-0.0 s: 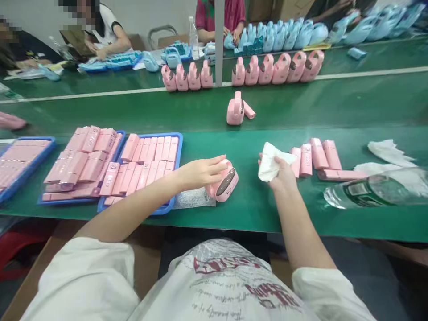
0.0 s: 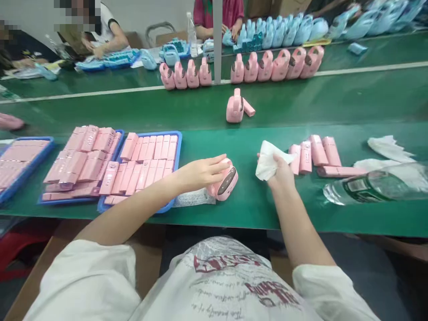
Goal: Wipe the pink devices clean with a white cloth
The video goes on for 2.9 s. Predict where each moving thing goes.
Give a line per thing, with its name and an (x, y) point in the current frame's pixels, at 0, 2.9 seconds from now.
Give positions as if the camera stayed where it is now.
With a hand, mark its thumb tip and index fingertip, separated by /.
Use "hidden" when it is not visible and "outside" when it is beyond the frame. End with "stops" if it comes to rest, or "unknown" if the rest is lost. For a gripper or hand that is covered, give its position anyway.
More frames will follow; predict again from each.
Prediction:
white cloth: (270, 160) (240, 224)
pink speaker with handle: (223, 180) (245, 193)
left hand: (217, 173)/(221, 179) (243, 253)/(229, 191)
right hand: (272, 155)/(270, 150) (220, 259)/(222, 238)

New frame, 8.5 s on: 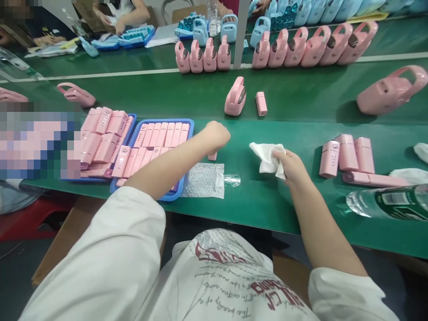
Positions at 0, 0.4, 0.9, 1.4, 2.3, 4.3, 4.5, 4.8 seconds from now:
white cloth: (267, 158) (279, 155) (263, 142) (230, 188) (234, 167) (279, 165) stops
pink stick-shaped device: (213, 154) (206, 145) (232, 188) (235, 182) (225, 185) (321, 159) stops
pink stick-shaped device: (121, 160) (121, 160) (121, 160) (121, 160) (121, 160) (209, 162) (212, 162) (213, 157)
left hand: (221, 157)/(219, 150) (212, 148)/(201, 154) (215, 159)/(249, 184) (209, 159)/(254, 178) (228, 165)/(240, 172) (204, 167)/(203, 162) (210, 166)/(205, 163) (214, 161)/(214, 160)
right hand: (269, 151)/(270, 150) (282, 150)/(279, 143) (259, 181)/(247, 160) (240, 208)/(226, 195) (238, 198)/(222, 184) (280, 150)/(278, 146) (279, 147)/(275, 144) (277, 148)/(274, 144)

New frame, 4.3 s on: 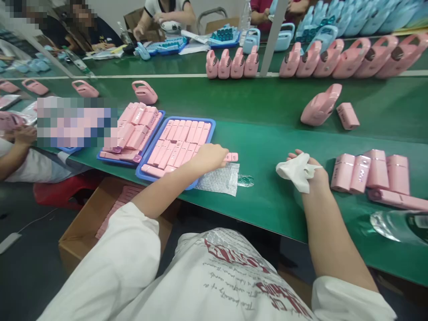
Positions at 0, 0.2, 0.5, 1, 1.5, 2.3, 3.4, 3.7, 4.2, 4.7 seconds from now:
white cloth: (296, 170) (296, 169) (295, 169) (295, 164) (298, 158) (256, 164) (270, 153) (298, 155) hidden hidden
pink stick-shaped device: (227, 158) (230, 157) (233, 152) (239, 143) (260, 147) (267, 147) (262, 170) (277, 162) hidden hidden
left hand: (221, 162)/(220, 158) (226, 162)/(221, 160) (231, 158)/(231, 157) (240, 148)/(229, 150) (252, 136)/(270, 147) (234, 140)/(267, 155) (266, 174)/(268, 160) (283, 174)/(281, 158) (212, 170)/(210, 159) (167, 173)/(157, 172)
right hand: (299, 156)/(297, 152) (298, 153)/(295, 149) (297, 153)/(293, 149) (306, 155)/(300, 151) (303, 154)/(308, 148) (256, 173)/(252, 156) (271, 158)/(264, 153) (296, 150)/(288, 147) unknown

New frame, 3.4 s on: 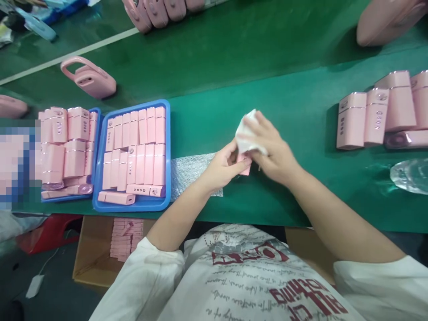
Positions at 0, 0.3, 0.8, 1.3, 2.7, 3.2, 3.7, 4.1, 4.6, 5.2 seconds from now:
white cloth: (249, 134) (289, 126) hidden hidden (277, 135) (285, 127) (241, 153) (281, 131) (232, 165) (289, 160)
pink stick-shaped device: (245, 160) (265, 135) hidden hidden (331, 124) stops
pink stick-shaped device: (117, 198) (117, 198) (117, 198) (124, 203) (209, 151) (235, 165) (228, 179) (230, 157) (235, 145) (256, 141)
left hand: (251, 165)/(250, 141) (273, 155)/(265, 131) (176, 186)/(171, 168) (130, 200)/(117, 201) (216, 162)/(226, 155) (235, 159)/(253, 162) (193, 150)/(241, 151) (244, 178)/(231, 155) (224, 151)/(235, 155) (265, 148)/(265, 144)
right hand: (252, 144)/(241, 134) (285, 121)/(272, 116) unknown

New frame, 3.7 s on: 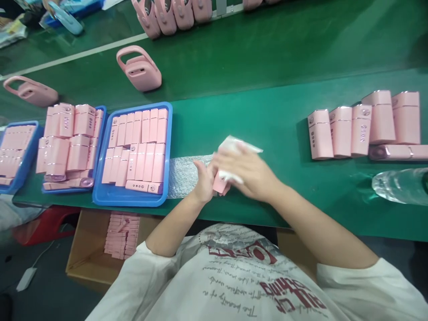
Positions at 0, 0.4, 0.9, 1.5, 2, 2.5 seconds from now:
white cloth: (234, 155) (273, 137) (225, 166) (274, 163) (291, 133) (267, 134)
pink stick-shaped device: (222, 179) (224, 159) (231, 148) (252, 145) (279, 144) (307, 143)
left hand: (191, 150)/(235, 154) (234, 177)/(226, 157) (220, 153)/(230, 158) (257, 152)/(257, 149) (225, 80)/(227, 53) unknown
right hand: (226, 180)/(213, 167) (300, 114)/(278, 114) (222, 189)/(205, 172) (272, 154)/(246, 148) (321, 117)/(307, 109) (272, 127)/(271, 118)

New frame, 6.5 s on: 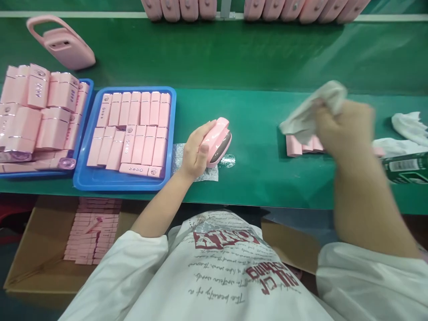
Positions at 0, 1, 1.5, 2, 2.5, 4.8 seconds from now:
white cloth: (313, 111) (232, 128) (231, 126) (233, 128) (231, 128) hidden
pink speaker with handle: (216, 143) (224, 146) (225, 142) (225, 145) (225, 144) hidden
left hand: (204, 148)/(217, 124) (226, 170)/(216, 138) (225, 164)/(219, 136) (225, 169)/(217, 130) (226, 169)/(218, 130) (167, 78)/(156, 60)
right hand: (307, 109)/(308, 123) (230, 169)/(222, 128) (226, 161)/(221, 129) (230, 166)/(226, 128) (230, 165)/(227, 127) unknown

